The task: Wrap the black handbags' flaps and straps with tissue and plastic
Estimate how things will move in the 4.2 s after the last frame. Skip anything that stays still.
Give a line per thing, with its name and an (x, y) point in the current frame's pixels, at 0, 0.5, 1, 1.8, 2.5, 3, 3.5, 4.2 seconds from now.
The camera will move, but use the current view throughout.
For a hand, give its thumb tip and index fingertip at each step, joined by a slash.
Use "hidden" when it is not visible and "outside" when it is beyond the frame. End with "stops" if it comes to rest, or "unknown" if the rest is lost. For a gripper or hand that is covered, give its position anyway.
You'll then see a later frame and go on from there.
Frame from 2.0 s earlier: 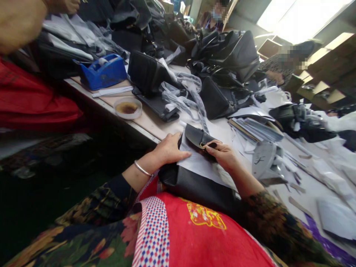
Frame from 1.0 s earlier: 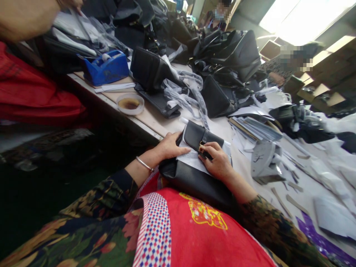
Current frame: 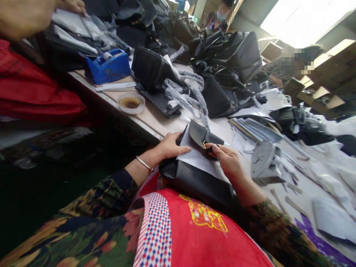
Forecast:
black handbag with gold buckle and tissue-lined flap: (199, 165) (199, 165) (200, 165) (201, 166) (209, 171) (230, 182) (219, 177) (219, 175)
left hand: (190, 149)/(184, 133) (190, 150)/(184, 134) (191, 149)/(185, 135) (187, 138)/(180, 135) (208, 163)/(193, 141) (252, 190)/(242, 172) (214, 168)/(211, 158) (203, 160)/(198, 153)
right hand: (213, 145)/(207, 145) (203, 153)/(198, 155) (208, 151)/(202, 153) (231, 147)/(230, 146) (227, 163)/(224, 162) (252, 177)/(248, 174) (260, 180)/(257, 167) (321, 163)/(296, 149)

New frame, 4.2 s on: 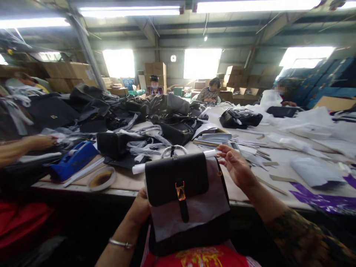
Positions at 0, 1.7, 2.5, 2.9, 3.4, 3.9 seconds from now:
right hand: (228, 152)/(220, 148) (214, 154)/(211, 155) (217, 160)/(214, 160) (214, 158)/(214, 157) (215, 162)/(211, 156) (219, 161)/(210, 160)

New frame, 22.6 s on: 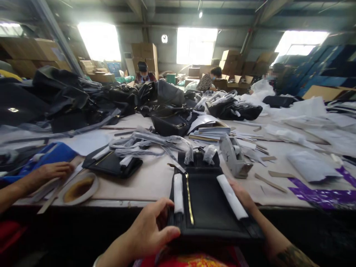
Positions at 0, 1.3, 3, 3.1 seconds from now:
black handbag with gold zipper and plastic-wrapped straps: (207, 202) (200, 208) (221, 199) (211, 196)
left hand: (178, 226)/(174, 211) (194, 154)/(192, 159) (196, 115)/(196, 110) (202, 108)/(190, 96)

